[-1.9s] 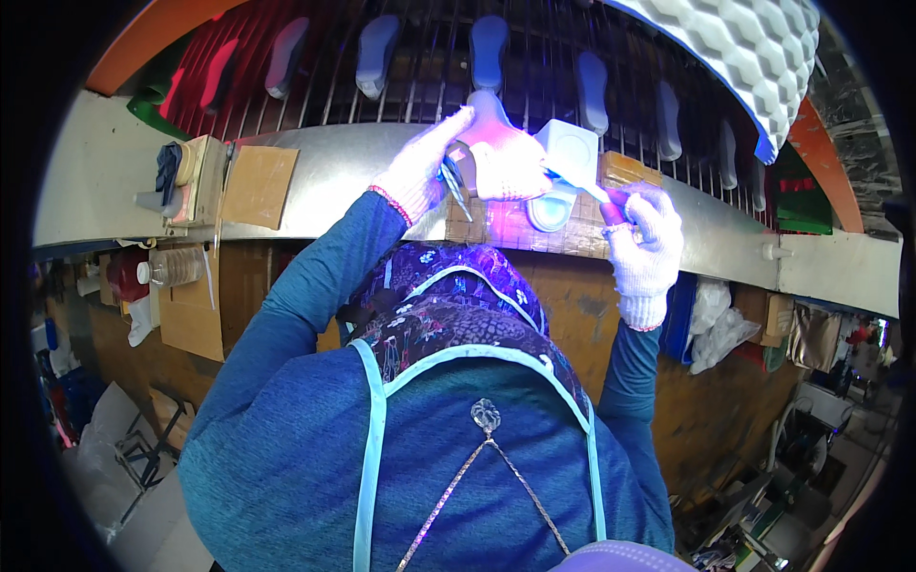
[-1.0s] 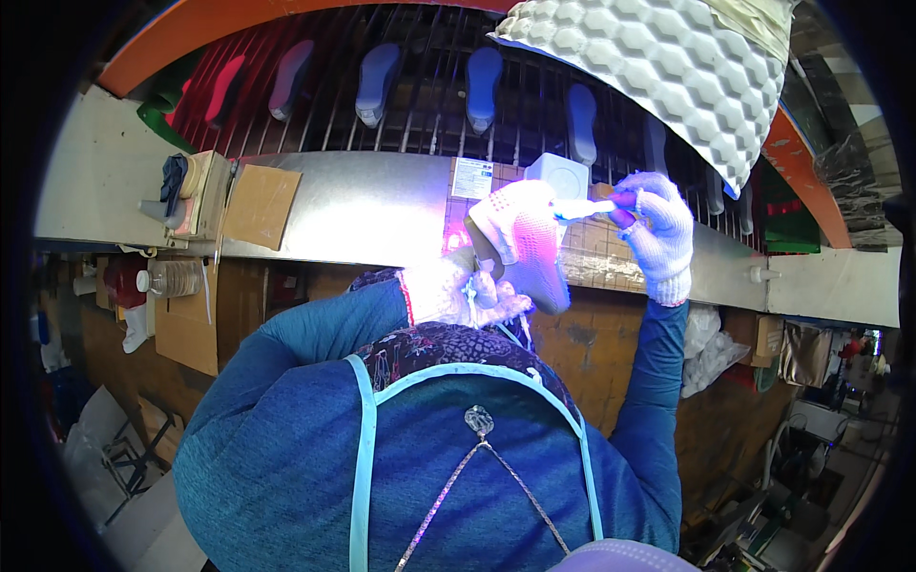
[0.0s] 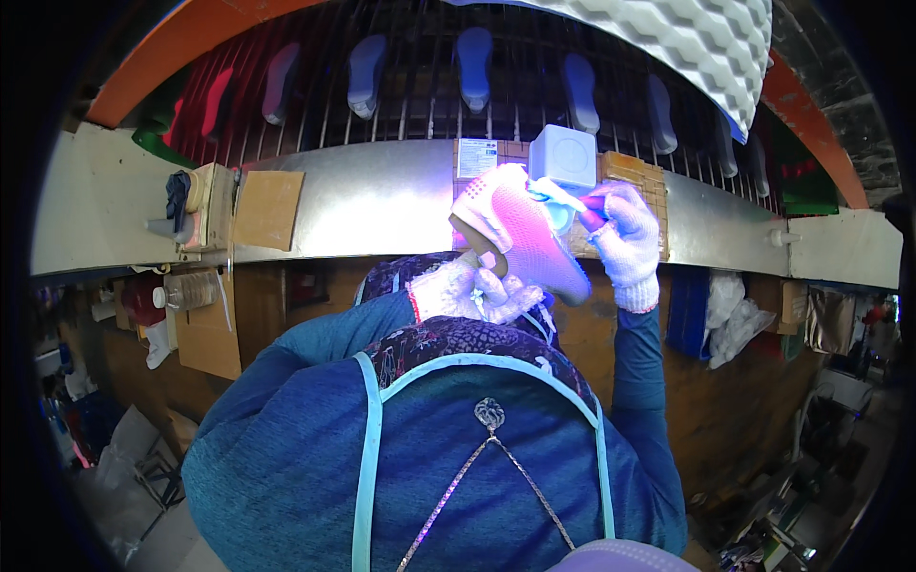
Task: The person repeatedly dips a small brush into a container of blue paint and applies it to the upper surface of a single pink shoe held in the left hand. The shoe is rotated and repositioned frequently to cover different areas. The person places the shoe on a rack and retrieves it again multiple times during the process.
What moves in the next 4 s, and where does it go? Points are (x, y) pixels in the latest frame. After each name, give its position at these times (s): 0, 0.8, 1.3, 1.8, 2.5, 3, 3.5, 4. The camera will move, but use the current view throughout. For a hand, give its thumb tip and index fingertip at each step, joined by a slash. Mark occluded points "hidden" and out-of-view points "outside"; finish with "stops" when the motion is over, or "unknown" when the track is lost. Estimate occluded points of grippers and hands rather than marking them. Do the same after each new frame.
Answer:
small brush with pink handle: (572, 203) (582, 192) (602, 224) (586, 134) (498, 116) outside outside hidden
grey knit shoe, pink under the lamp: (521, 232) (526, 242) (520, 210) (491, 187) (379, 123) (385, 9) outside outside
left hand: (498, 259)/(527, 258) (505, 253)/(541, 265) (493, 189)/(537, 216) (444, 147)/(491, 152) (370, 129)/(359, 122) (381, 272)/(408, 259) (358, 276)/(387, 268) (363, 288)/(381, 277)
right hand: (583, 218)/(585, 206) (600, 210)/(605, 200) (614, 254)/(616, 246) (600, 177)/(606, 168) (464, 140)/(463, 124) (421, 9)/outside (405, 0)/outside outside

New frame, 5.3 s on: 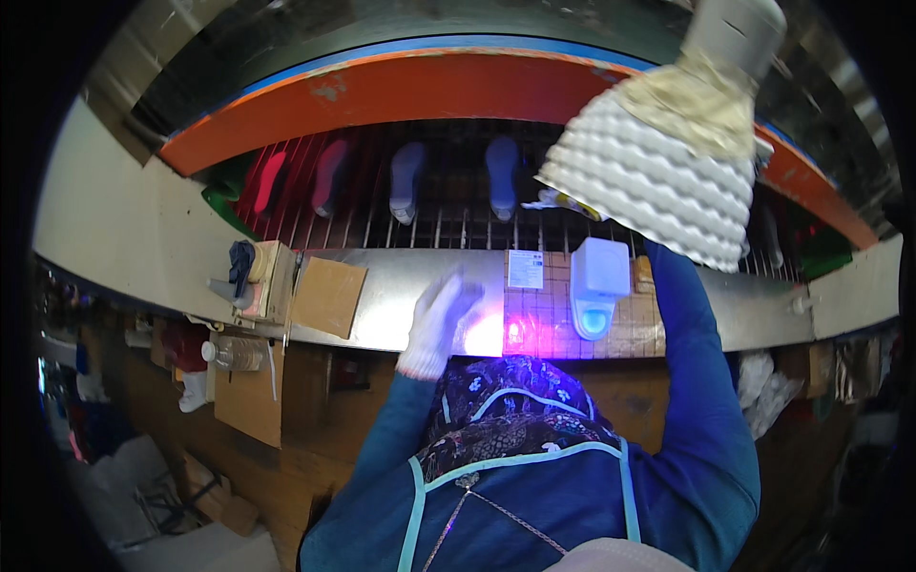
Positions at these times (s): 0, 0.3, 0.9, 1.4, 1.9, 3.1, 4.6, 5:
small brush with pink handle: hidden (648, 272) (610, 331) (604, 326) (614, 336) (650, 238) (634, 284) (628, 329)
grey knit shoe, pink under the lamp: (575, 202) (575, 280) (404, 262) (320, 315) (516, 300) (565, 292) (571, 284) (566, 263)
left hand: (452, 282)/(463, 273) (522, 272)/(546, 276) (409, 347)/(390, 239) (379, 290)/(348, 268) (508, 290)/(504, 264) (552, 286)/(571, 280) (560, 250)/(571, 223) (545, 235)/(557, 206)
right hand: (611, 186)/(628, 172) (628, 282)/(633, 266) (619, 347)/(623, 343) (616, 339)/(620, 333) (619, 348)/(618, 348) (663, 261)/(670, 255) (631, 308)/(637, 297) (630, 350)/(628, 343)

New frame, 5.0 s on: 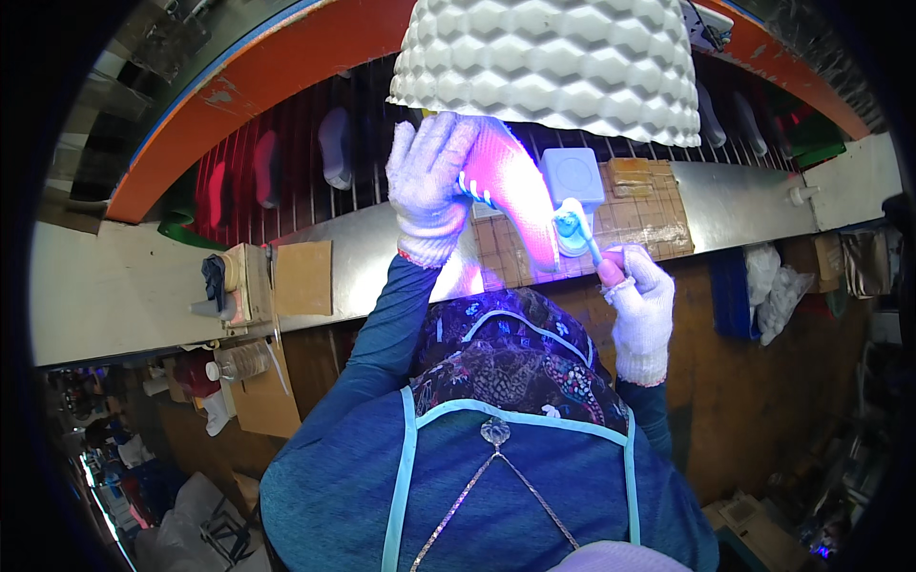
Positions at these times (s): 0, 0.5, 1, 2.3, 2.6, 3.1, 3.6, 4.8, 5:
small brush with pink handle: (590, 240) (575, 188) (574, 204) (571, 180) (570, 151) (598, 173) (615, 166) (597, 244) (591, 241)
grey knit shoe, pink under the lamp: (508, 183) (500, 179) (484, 159) (488, 166) (500, 177) (533, 217) (540, 196) (466, 226) (451, 239)
left hand: (473, 159)/(474, 126) (458, 157)/(462, 126) (436, 151)/(446, 116) (455, 202)/(440, 149) (478, 249)/(467, 185) (514, 291)/(527, 238) (516, 265)/(502, 196) (426, 199)/(463, 189) (423, 222)/(456, 205)
right hand: (597, 264)/(594, 256) (593, 212)/(596, 204) (592, 228)/(592, 217) (578, 199)/(581, 190) (575, 172)/(582, 157) (605, 187)/(612, 168) (631, 191)/(642, 180) (609, 260)/(615, 259) (602, 257)/(607, 252)

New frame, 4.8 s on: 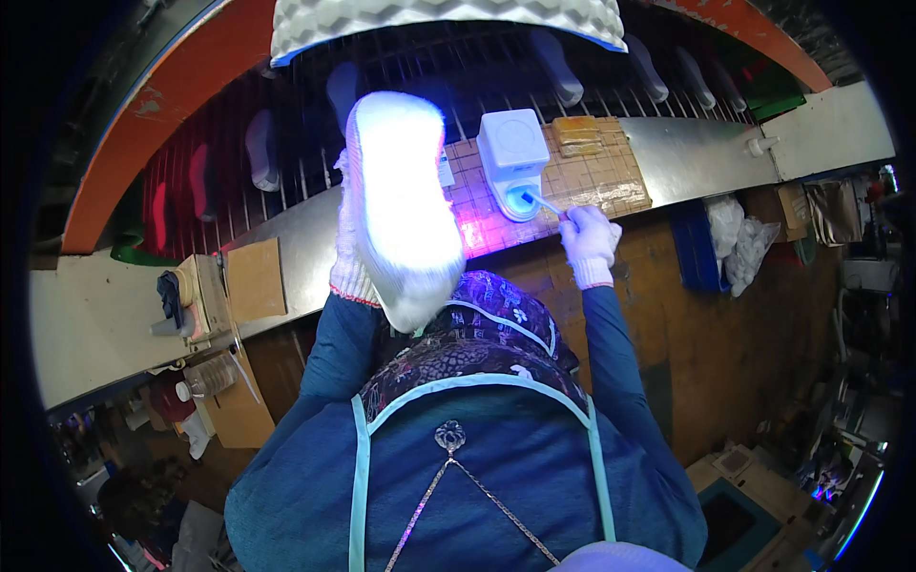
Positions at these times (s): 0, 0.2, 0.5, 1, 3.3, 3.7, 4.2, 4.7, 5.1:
small brush with pink handle: (548, 206) (542, 204) (547, 216) (543, 172) (510, 162) (508, 199) (524, 123) (552, 186) (532, 166)
grey knit shoe, pink under the lamp: (404, 200) (389, 215) (393, 214) (456, 178) (429, 165) (424, 163) (454, 165) (441, 153) (439, 155)
left hand: (358, 177)/(398, 162) (357, 202)/(391, 180) (328, 188)/(370, 170) (433, 175)/(408, 118) (398, 121)/(395, 84) (386, 112)/(399, 82) (411, 126)/(420, 96) (404, 123)/(392, 106) (409, 127)/(388, 108)
right hand: (563, 221)/(569, 220) (554, 220)/(559, 214) (562, 220)/(564, 221) (562, 197)/(569, 181) (536, 172)/(543, 156) (529, 204)/(536, 186) (542, 154)/(542, 146) (578, 207)/(583, 205) (556, 187)/(565, 179)

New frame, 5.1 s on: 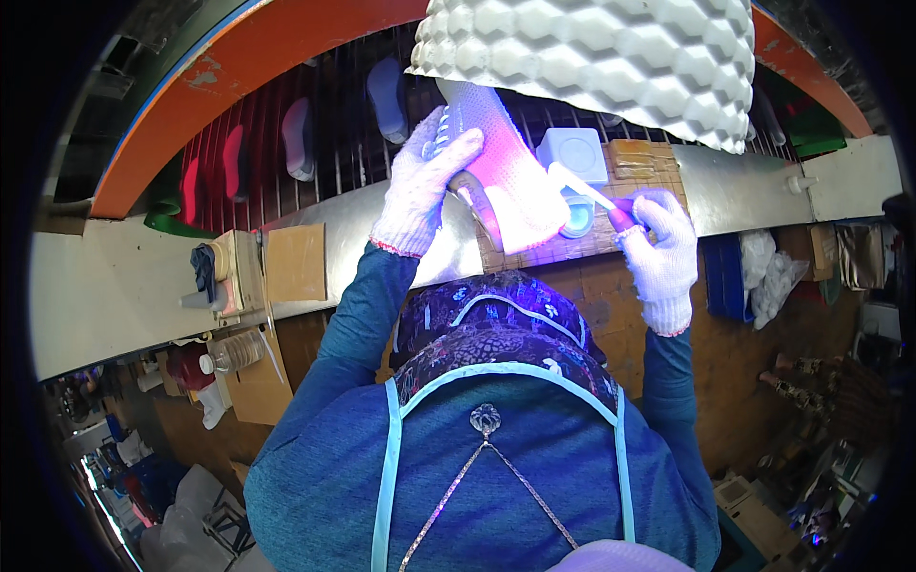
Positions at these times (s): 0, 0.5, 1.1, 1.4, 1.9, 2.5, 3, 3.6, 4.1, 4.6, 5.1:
small brush with pink handle: (591, 193) (596, 189) (611, 184) (614, 172) (601, 151) (573, 153) (576, 198) (598, 194) (601, 201) (595, 190) (596, 186)
grey knit shoe, pink under the lamp: (501, 169) (498, 156) (511, 147) (517, 155) (531, 183) (535, 234) (537, 241) (512, 218) (494, 170) (501, 171) (502, 172)
left hand: (477, 139)/(452, 114) (471, 130)/(450, 105) (463, 119)/(471, 116) (472, 129)/(495, 136) (490, 182)/(524, 215) (510, 252)/(527, 259) (513, 248)/(544, 268) (499, 222)/(530, 236) (446, 147)/(457, 143) (457, 144)/(475, 150) (460, 156)/(488, 177)
right hand: (611, 216)/(621, 209) (615, 208)/(617, 197) (630, 206)/(640, 191) (632, 196)/(641, 179) (624, 166)/(630, 149) (614, 172)/(621, 162) (591, 214)/(591, 201) (618, 217)/(619, 213) (615, 225)/(624, 211) (617, 211)/(624, 196) (620, 197)/(626, 182)

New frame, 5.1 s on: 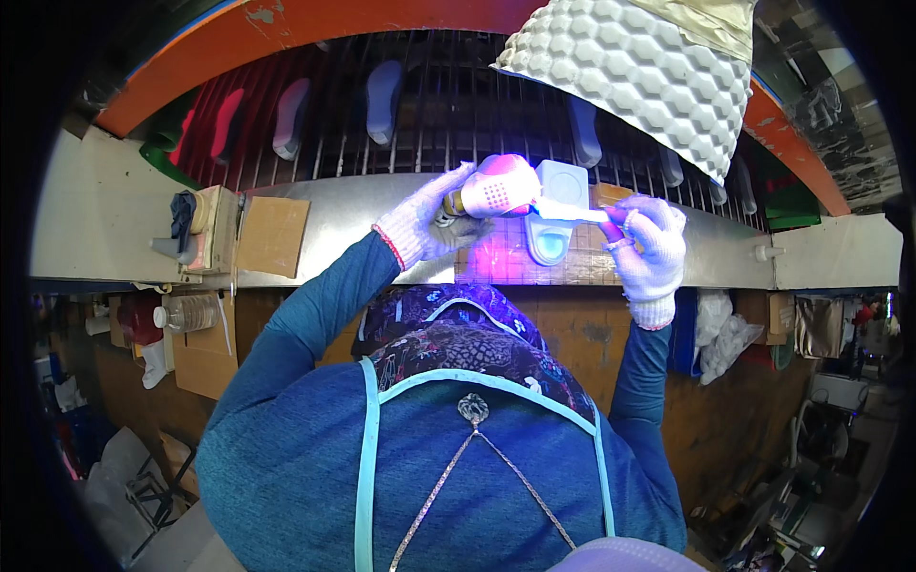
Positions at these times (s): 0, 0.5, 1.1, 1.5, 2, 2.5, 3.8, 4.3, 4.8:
small brush with pink handle: (584, 214) (585, 209) (536, 214) (603, 181) (608, 251) (637, 292) hidden (641, 172) (583, 270)
grey knit shoe, pink under the lamp: (498, 187) (498, 191) (481, 187) (490, 192) (476, 159) (486, 109) hidden hidden (511, 110)
grey knit shoe, pink under the lamp: (584, 132) (584, 132) (584, 132) (584, 132) (584, 132) (584, 132) hidden (542, 247) (425, 210)
left hand: (465, 164)/(483, 190) (466, 166)/(482, 182) (446, 158)/(468, 159) (453, 158)/(499, 160) (460, 144)/(485, 148) (472, 129)/(487, 124) (398, 170)/(425, 173) (490, 200)/(518, 203) (369, 226)/(396, 195)
right hand: (603, 228)/(611, 215) (604, 229)/(610, 215) (555, 237)/(555, 229) (592, 174)/(598, 169) (603, 270)/(602, 270) (633, 287)/(634, 284) (594, 115)/(613, 122) (581, 233)/(598, 203) (590, 287)/(593, 290)

